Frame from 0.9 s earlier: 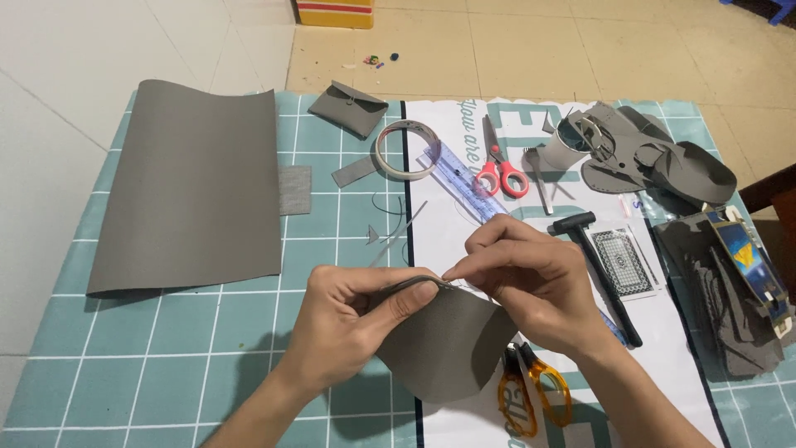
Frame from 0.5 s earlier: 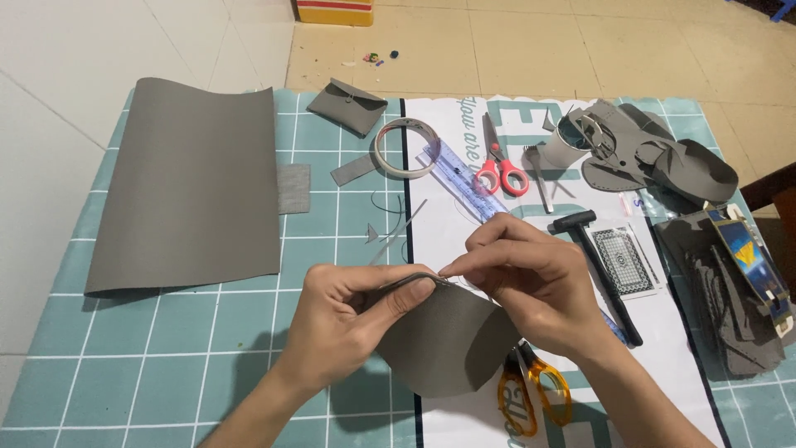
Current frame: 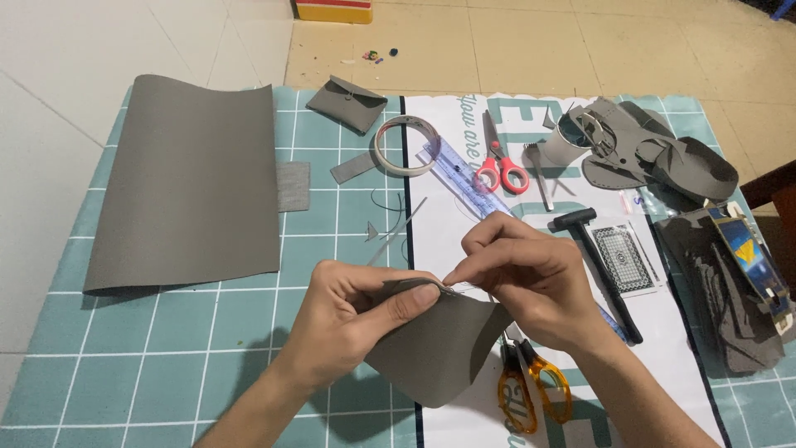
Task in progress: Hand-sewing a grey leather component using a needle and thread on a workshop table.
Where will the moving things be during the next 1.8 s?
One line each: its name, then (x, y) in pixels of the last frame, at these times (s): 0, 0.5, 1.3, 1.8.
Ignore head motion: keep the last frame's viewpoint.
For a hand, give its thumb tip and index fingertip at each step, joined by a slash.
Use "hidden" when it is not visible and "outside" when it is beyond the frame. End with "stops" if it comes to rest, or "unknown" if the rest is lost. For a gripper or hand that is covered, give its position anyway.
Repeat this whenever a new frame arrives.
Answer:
right hand: (490, 283)/(453, 278) (465, 271)/(447, 270) (483, 267)/(449, 279) (474, 279)/(448, 280)

